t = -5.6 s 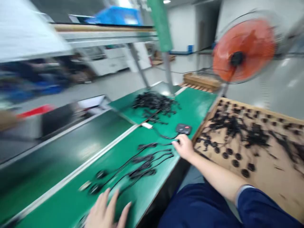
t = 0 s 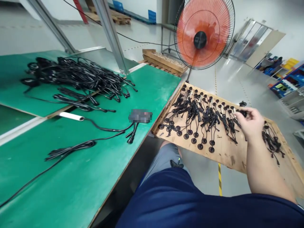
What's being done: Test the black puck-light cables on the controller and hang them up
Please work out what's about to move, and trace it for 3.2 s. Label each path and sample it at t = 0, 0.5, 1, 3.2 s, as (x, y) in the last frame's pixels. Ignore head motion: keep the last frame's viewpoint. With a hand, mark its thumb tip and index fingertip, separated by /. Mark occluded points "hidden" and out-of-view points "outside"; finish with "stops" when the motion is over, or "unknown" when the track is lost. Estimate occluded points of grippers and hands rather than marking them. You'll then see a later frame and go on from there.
black puck-light cable: (235, 124) (223, 129) hidden hidden
black puck-light cable: (71, 150) (71, 150) (79, 161) hidden
right hand: (235, 114)/(239, 111) (218, 143)/(220, 142) (158, 187)/(149, 173) (97, 183)/(98, 173)

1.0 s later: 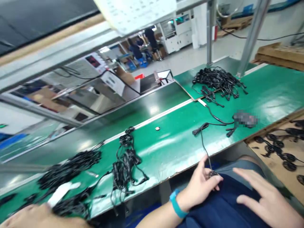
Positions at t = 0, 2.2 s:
left hand: (221, 177)/(207, 155) (183, 157)/(179, 145)
right hand: (244, 194)/(241, 173) (205, 148)/(205, 142)

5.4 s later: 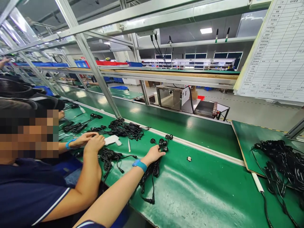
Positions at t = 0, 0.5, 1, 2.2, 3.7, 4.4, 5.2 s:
black puck-light cable: hidden hidden (150, 170) (228, 211) (220, 199) (221, 202) (229, 179)
black puck-light cable: hidden hidden hidden hidden hidden (212, 217) (221, 202)
black puck-light cable: hidden hidden hidden (220, 224) (227, 222) outside outside
left hand: (164, 153)/(160, 151) (160, 149)/(154, 150) (153, 142)/(148, 145) (193, 206)/(193, 208) (185, 191)/(182, 186) (196, 172)/(192, 171) (196, 169)/(194, 164)

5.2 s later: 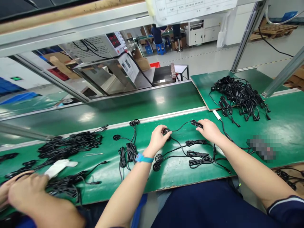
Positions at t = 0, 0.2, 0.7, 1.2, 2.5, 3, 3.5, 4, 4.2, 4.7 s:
black puck-light cable: (197, 124) (196, 126) (200, 127) (200, 127) (200, 127) (200, 127) (193, 128) (184, 132) stops
black puck-light cable: (198, 155) (198, 155) (191, 150) (193, 160) stops
left hand: (170, 133)/(167, 130) (172, 130)/(170, 128) (171, 139)/(167, 133) (165, 150)/(162, 148) (157, 156)/(153, 156) (158, 149)/(157, 148) (158, 148)/(157, 149) (157, 148)/(156, 150) (153, 150)/(152, 149) (156, 178)/(152, 172)
right hand: (197, 129)/(197, 125) (199, 135)/(198, 131) (197, 155)/(195, 156) (205, 169)/(202, 168) (199, 164)/(202, 160) (209, 138)/(208, 139) (188, 131)/(186, 126) (171, 140)/(169, 139) (192, 146)/(190, 141) (212, 178)/(211, 168)

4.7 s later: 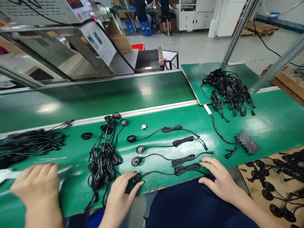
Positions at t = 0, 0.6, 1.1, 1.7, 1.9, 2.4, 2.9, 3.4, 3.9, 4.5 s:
black puck-light cable: (187, 168) (189, 168) (185, 164) (185, 164) (185, 164) (185, 164) (179, 156) (184, 152) (196, 151) (190, 152)
left hand: (141, 181)/(136, 175) (140, 170)/(136, 172) (162, 175)/(155, 159) (172, 171)/(163, 151) (177, 166)/(172, 147) (167, 161)/(166, 146) (203, 162)/(199, 160) (212, 159)/(212, 155) (220, 152)/(220, 151) (226, 153)/(222, 154)
right hand: (202, 176)/(201, 165) (203, 159)/(200, 160) (195, 168)/(193, 155) (194, 153)/(193, 145) (197, 141)/(197, 134) (228, 151)/(225, 147) (226, 152)/(226, 149) (227, 151)/(223, 151) (229, 151)/(223, 149) (226, 152)/(221, 150)

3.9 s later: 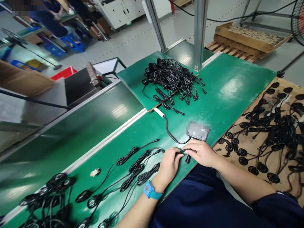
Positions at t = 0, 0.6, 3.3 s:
black puck-light cable: (148, 174) (152, 172) (138, 182)
small silver metal piece: (95, 172) (95, 172) outside
left hand: (181, 155)/(181, 153) (186, 153)/(186, 153) outside
right hand: (186, 151)/(182, 150) (187, 151)/(184, 150) (190, 144)/(191, 139)

